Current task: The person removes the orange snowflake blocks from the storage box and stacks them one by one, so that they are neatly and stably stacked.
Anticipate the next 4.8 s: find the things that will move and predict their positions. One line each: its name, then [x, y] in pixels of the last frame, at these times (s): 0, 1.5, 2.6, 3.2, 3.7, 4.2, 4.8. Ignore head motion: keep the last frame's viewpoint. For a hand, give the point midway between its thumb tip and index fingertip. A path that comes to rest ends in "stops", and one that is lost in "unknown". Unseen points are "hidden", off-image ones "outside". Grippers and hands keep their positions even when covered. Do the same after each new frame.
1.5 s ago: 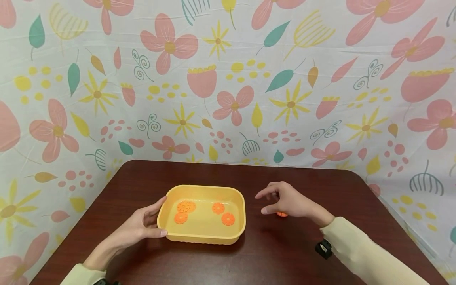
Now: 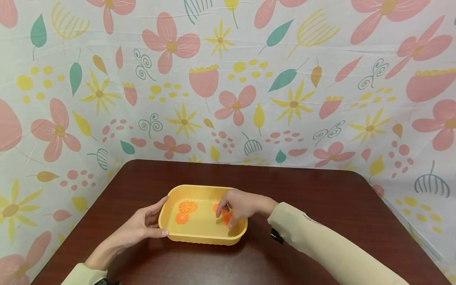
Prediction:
orange snowflake block: [227, 219] [211, 221] [206, 220] [204, 220] stops
right hand: [231, 223] [216, 223] [214, 220] [214, 221] [213, 222] [213, 222] [211, 218]

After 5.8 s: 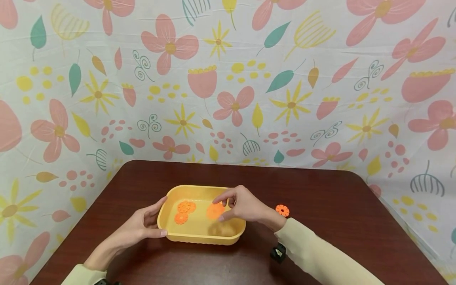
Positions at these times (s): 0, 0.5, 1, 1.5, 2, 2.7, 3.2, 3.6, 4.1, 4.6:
orange snowflake block: [214, 211] [231, 210] [249, 208] [267, 210] [283, 209] stops
right hand: [223, 213] [240, 211] [258, 210] [276, 212] [292, 209] stops

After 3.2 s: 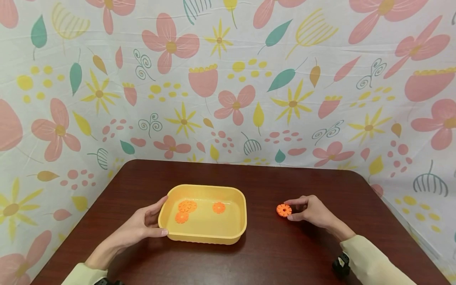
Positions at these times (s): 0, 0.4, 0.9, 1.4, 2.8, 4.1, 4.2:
right hand: [293, 210] [293, 211] [293, 210] [293, 210] [257, 211] [224, 210] [222, 210]

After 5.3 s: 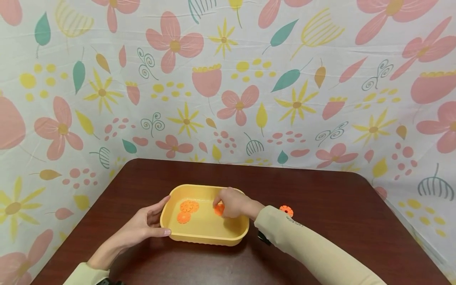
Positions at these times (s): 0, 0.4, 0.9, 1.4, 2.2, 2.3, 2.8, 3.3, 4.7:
orange snowflake block: [219, 210] [211, 216] [209, 217] [207, 218] [207, 218] [207, 218] [206, 217] [206, 214] [237, 212]
right hand: [227, 212] [216, 218] [218, 217] [215, 220] [216, 220] [216, 219] [215, 218] [215, 215] [246, 213]

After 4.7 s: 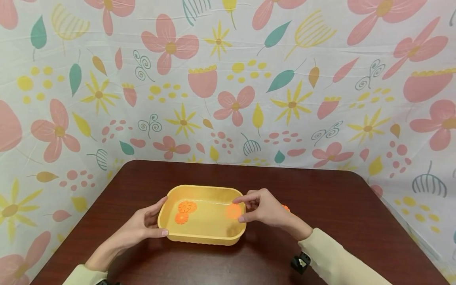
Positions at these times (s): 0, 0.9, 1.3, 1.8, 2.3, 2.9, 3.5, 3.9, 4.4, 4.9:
orange snowflake block: [234, 211] [268, 211] [277, 209] [284, 208] stops
right hand: [243, 212] [276, 212] [285, 211] [294, 207] [293, 209] [292, 210] [292, 210] [290, 208] [266, 205] [228, 209]

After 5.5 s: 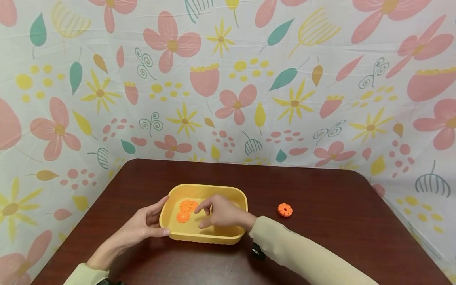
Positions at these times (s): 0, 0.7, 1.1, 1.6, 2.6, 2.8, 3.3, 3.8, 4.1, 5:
orange snowflake block: [183, 217] [183, 217] [183, 217] [192, 219] stops
right hand: [205, 221] [196, 225] [195, 226] [203, 222] stops

